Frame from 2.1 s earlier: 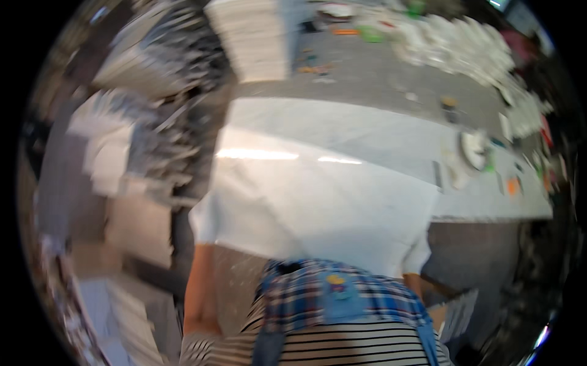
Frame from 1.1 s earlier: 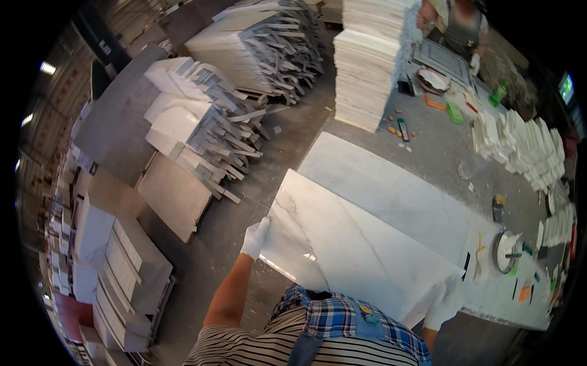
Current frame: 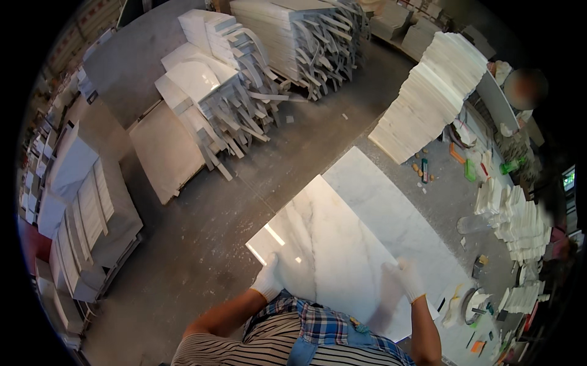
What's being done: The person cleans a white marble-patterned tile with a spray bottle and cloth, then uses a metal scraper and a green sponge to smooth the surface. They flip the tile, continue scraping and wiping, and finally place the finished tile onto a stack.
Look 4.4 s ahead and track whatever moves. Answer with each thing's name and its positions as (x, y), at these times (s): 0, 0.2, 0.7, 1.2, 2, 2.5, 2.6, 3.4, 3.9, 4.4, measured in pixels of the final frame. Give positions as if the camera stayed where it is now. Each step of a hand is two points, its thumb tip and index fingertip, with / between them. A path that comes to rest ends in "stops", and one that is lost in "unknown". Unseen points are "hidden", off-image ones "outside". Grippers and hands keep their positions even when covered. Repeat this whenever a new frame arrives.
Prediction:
white marble tile: (330, 256) (329, 248) (370, 229) (400, 260) (406, 267) (414, 282) (421, 286) (451, 301) stops
narrow metal blade: (441, 305) (441, 305) (441, 305) (441, 305) (441, 305) (441, 305) (441, 305) (428, 325) (422, 330) (467, 312)
left hand: (274, 252)/(287, 252) (269, 246)/(280, 243) (302, 203)/(304, 197) (374, 220)/(370, 203) (403, 230)/(390, 199) (484, 277)/(483, 258) (487, 275)/(480, 265) (489, 267)/(480, 253) stops
right hand: (385, 266)/(397, 271) (391, 274)/(402, 283) (414, 288)/(413, 298) (400, 311)/(399, 316) (398, 316)/(396, 318) (393, 315)/(393, 313) (397, 316)/(394, 314) (418, 333)/(423, 330) (417, 336)/(421, 332) (465, 319)/(462, 316)

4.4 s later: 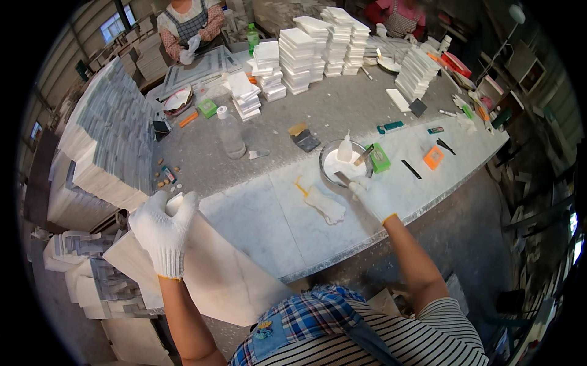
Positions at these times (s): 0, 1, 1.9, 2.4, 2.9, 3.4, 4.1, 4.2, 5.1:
white marble tile: (206, 265) (202, 262) (202, 261) (187, 272) (174, 274) stops
narrow metal blade: (345, 179) (363, 176) stops
flat metal scraper blade: (363, 156) (364, 159) (347, 170) (312, 152) (212, 175) (207, 185) (213, 180) (209, 178) (198, 193)
left hand: (187, 193)/(168, 207) (192, 198)/(170, 219) (190, 198)/(170, 217) (194, 197)/(179, 215) (190, 198)/(179, 216) (195, 202)/(183, 208) (193, 201)/(182, 216) (194, 201)/(182, 216) (198, 202)/(165, 185)
right hand: (352, 186)/(350, 185) (374, 157)/(373, 155) (353, 168)/(356, 173) (327, 153)/(326, 158) (228, 166)/(229, 170) (224, 177)/(226, 178) (229, 174)/(229, 171) (227, 171)/(228, 169) (209, 176)/(215, 186)

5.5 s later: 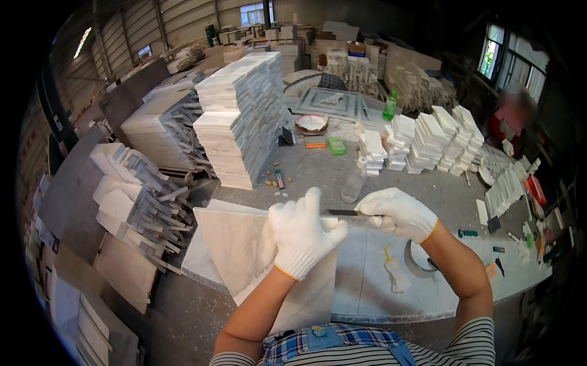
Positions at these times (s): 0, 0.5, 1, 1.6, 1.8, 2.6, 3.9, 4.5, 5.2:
white marble tile: (271, 265) (272, 269) (304, 275) (309, 272) (309, 270) (272, 265) stops
flat metal scraper blade: (344, 212) (362, 207) (430, 249) (432, 255) hidden hidden (435, 255) stops
small translucent glue bottle: (431, 238) (431, 238) (431, 238) (431, 238) (432, 239) (403, 211) (371, 221) stops
left hand: (338, 223)/(317, 199) (337, 222)/(317, 198) (327, 221)/(313, 198) (325, 221)/(313, 202) (327, 221)/(316, 201) (337, 224)/(320, 210) (339, 225)/(322, 217) stops
right hand: (364, 206)/(360, 215) (382, 205)/(378, 213) (439, 251)/(436, 256) (441, 247)/(443, 245) (435, 234)/(439, 235) (402, 218)/(400, 208) (378, 220)/(377, 216) stops

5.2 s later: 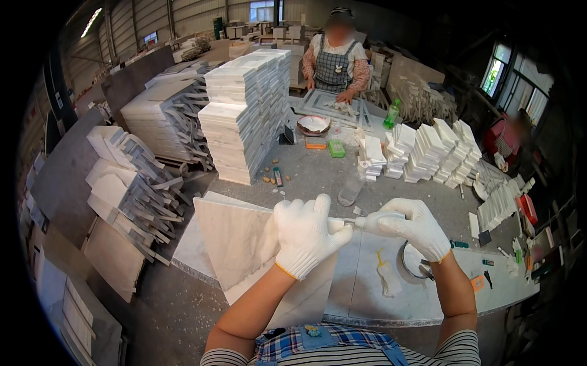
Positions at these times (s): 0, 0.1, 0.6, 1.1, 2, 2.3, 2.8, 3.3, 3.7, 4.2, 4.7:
white marble tile: (270, 259) (270, 259) (270, 259) (272, 263) (300, 265) (295, 266) (297, 265) (298, 266) (288, 265) stops
flat metal scraper blade: (426, 263) (426, 263) (426, 263) (426, 263) (426, 263) (426, 263) (426, 263) (432, 261) (419, 235) (372, 224) (370, 220)
small translucent glue bottle: (379, 223) (379, 223) (380, 223) (383, 223) (426, 244) stops
left hand: (343, 227)/(324, 216) (343, 227)/(324, 215) (345, 226)/(324, 217) (341, 226)/(324, 212) (324, 235)/(289, 222) (315, 235)/(285, 221) (318, 232)/(282, 222) (321, 232)/(284, 223) (322, 233)/(290, 223) stops
right hand: (381, 223)/(378, 220) (381, 223)/(378, 220) (382, 222)/(377, 220) (381, 225)/(377, 221) (423, 242)/(422, 243) (422, 256)/(425, 249) (433, 266)/(430, 265) (432, 265)/(430, 268) (421, 245)/(416, 246) (378, 231)/(367, 228) (375, 230)/(365, 227)

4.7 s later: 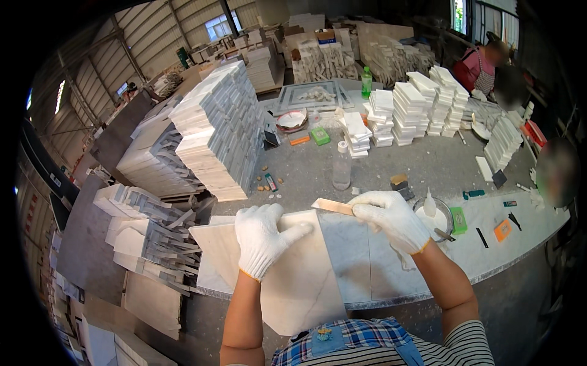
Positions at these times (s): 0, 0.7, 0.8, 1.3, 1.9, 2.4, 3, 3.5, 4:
flat metal scraper blade: (334, 207) (344, 201) (348, 204) (333, 205) (309, 214) stops
left hand: (310, 229)/(277, 227) (309, 226)/(279, 227) (308, 224)/(279, 226) (296, 214)/(285, 219) (294, 211)/(287, 218) (297, 211)/(288, 218) (297, 211)/(287, 219) (298, 211)/(287, 216) (296, 208)/(288, 213)
right hand: (356, 212)/(347, 211) (366, 205)/(363, 205) (370, 206)/(366, 205) (354, 213)/(350, 200) (346, 219)/(336, 210) (345, 218)/(332, 211) (342, 216)/(332, 211) stops

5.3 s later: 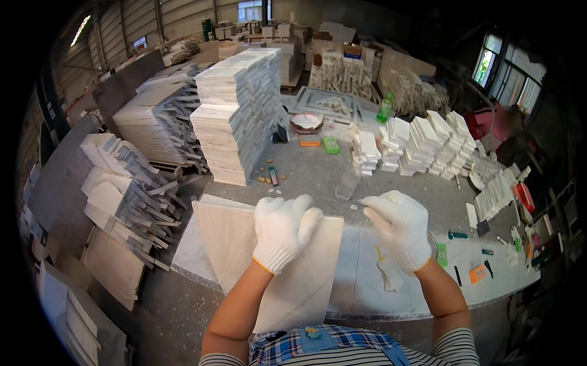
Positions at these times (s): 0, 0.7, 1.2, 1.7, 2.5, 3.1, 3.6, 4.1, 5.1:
white marble tile: (280, 265) (291, 266) (293, 266) (291, 267) (292, 268) (292, 268) (294, 269) (294, 266) (299, 266)
flat metal scraper blade: (361, 202) (341, 213) (343, 218) (343, 218) (342, 220) (342, 217) (343, 219) (342, 218) (336, 212)
right hand: (367, 214)/(367, 201) (340, 231)/(339, 225) (341, 240)/(344, 234) (342, 237)/(345, 233) (343, 240)/(345, 238) (340, 237)/(342, 238) (342, 242)/(345, 238) (341, 235)/(343, 237) (347, 228)/(345, 226)

